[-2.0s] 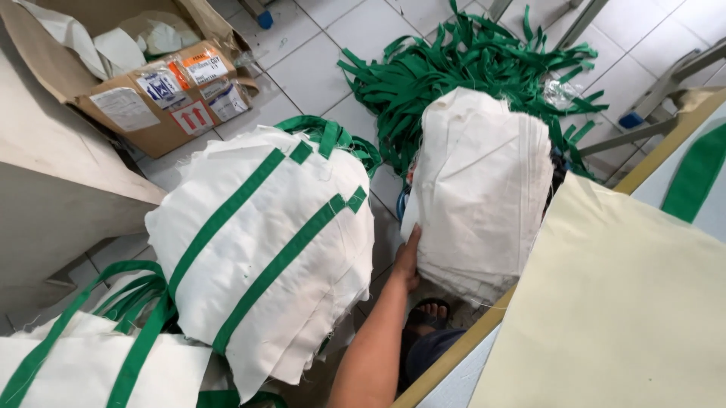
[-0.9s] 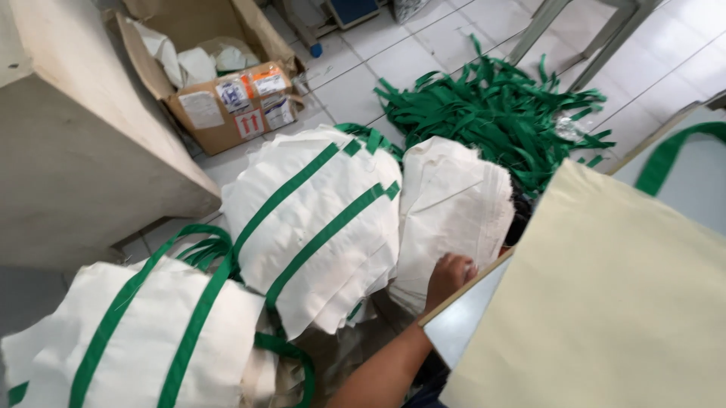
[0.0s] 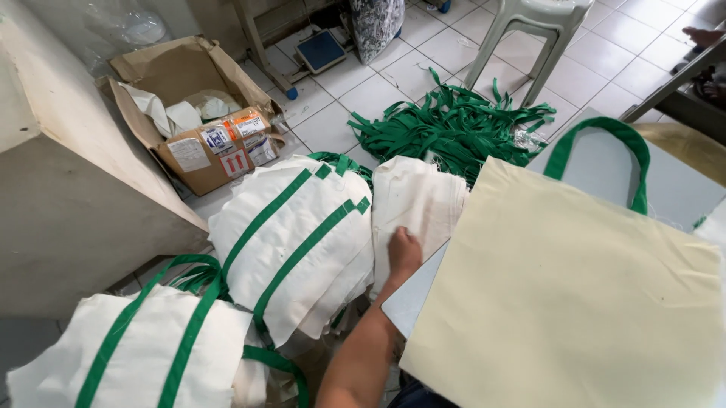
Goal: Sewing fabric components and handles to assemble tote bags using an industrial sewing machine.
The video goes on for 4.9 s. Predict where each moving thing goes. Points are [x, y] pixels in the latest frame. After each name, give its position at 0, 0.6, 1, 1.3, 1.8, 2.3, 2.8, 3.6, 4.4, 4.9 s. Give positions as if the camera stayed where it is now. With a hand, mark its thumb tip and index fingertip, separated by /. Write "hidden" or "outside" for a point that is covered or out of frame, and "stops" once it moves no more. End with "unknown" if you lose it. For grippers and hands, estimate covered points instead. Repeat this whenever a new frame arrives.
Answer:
white fabric pocket panel: [414, 212] [329, 333] outside outside outside outside outside [572, 373] [573, 384] [579, 387]
left hand: [409, 237]/[409, 235] [371, 352]/[362, 354] outside outside [522, 381]/[516, 388] [516, 395]/[501, 406] [456, 406]/outside [567, 305]/[561, 303] [538, 308]/[539, 299] [539, 303]/[539, 294]

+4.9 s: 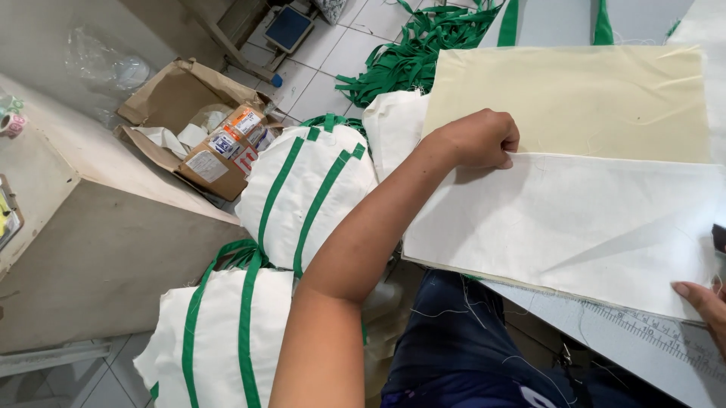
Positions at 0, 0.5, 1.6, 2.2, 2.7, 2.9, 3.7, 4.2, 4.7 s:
white fabric pocket panel: [567, 230] [567, 231] [521, 226] [518, 225] [521, 222] [511, 226] [551, 335] [538, 325] [530, 300]
cream tote panel with green handle: [567, 136] [567, 136] [567, 136] [567, 136] [567, 136] [562, 136] [568, 221] [561, 209] [570, 186]
left hand: [502, 164]/[495, 154] [502, 170]/[499, 162] [495, 168]/[485, 144] [495, 168]/[487, 143] [522, 166]/[526, 144] [688, 241]/[698, 204] outside outside outside

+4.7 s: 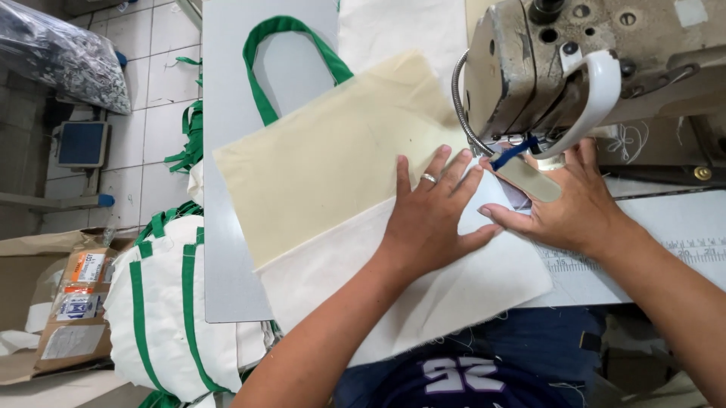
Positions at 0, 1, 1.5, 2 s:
white fabric pocket panel: [406, 272] [395, 225] [463, 259] [476, 246]
cream tote panel with green handle: [346, 181] [346, 133] [333, 195] [343, 195]
cream tote panel with sewn white pocket: [434, 28] [434, 28] [417, 22] outside
left hand: [496, 230]/[479, 169] [474, 189]/[460, 133] [425, 81]/[428, 74] [404, 49]/[339, 31]

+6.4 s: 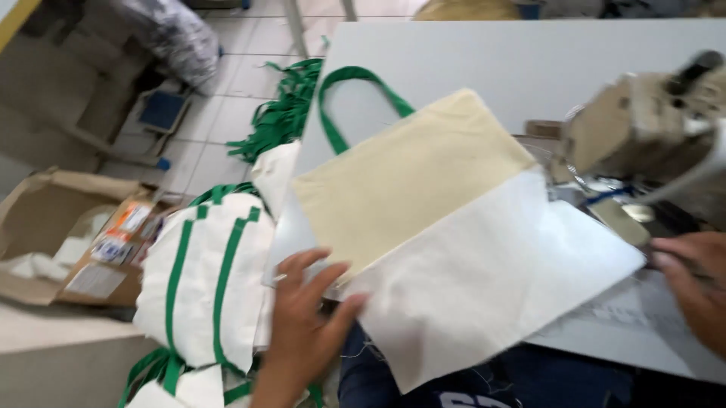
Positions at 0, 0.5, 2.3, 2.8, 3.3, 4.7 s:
white fabric pocket panel: [482, 272] [438, 220] [436, 224] [453, 212] [442, 211] [448, 198]
cream tote panel with green handle: [417, 195] [442, 129] [434, 125] [439, 123] [439, 123] [460, 115]
black tailor scissors: [675, 221] outside stops
left hand: [362, 297]/[347, 269] [419, 219]/[423, 155] [432, 191]/[429, 158] [348, 158]/[345, 159] [351, 153]/[347, 155] [533, 267]/[511, 257]
right hand: [661, 257]/[656, 241] [588, 307]/[555, 286] unknown

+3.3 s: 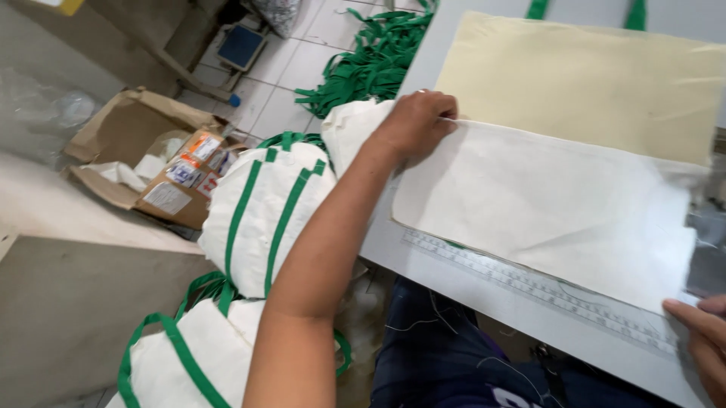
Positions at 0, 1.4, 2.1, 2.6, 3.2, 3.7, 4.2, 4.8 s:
white fabric pocket panel: [547, 210] [574, 199] [563, 198] [577, 147] [592, 117] [593, 115] [555, 236] [617, 281]
cream tote panel with green handle: [579, 108] [622, 102] [614, 100] [622, 58] [628, 38] [626, 35] [470, 153] [486, 225]
left hand: [453, 125]/[448, 126] [657, 301]/[628, 282] [657, 299]/[657, 281] [656, 242]/[676, 233] [668, 210]/[692, 196] [670, 198]/[692, 187] [651, 245]/[659, 204] [677, 307]/[687, 239]
right hand: [704, 332]/[676, 315] [705, 336]/[689, 308] [692, 335]/[668, 311] [719, 286]/[686, 259] outside/[645, 361] [716, 81]/[556, 94] outside [680, 303]/[678, 275]

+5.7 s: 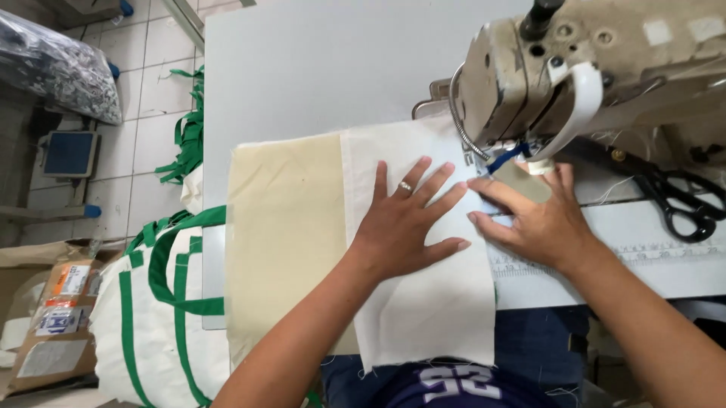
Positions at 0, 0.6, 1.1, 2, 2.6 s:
white fabric pocket panel: [420, 244] [419, 228] [413, 214] [413, 219] [410, 181]
cream tote panel with green handle: [301, 244] [304, 235] [304, 224] [304, 229] [302, 198]
left hand: [463, 246]/[462, 189] [464, 223]/[461, 163] [475, 264]/[472, 232] [479, 302]/[480, 256] [475, 284]/[472, 218]
right hand: [475, 217]/[473, 183] [476, 211]/[478, 170] [491, 339]/[479, 325] [493, 335]/[494, 338] [508, 334]/[505, 315]

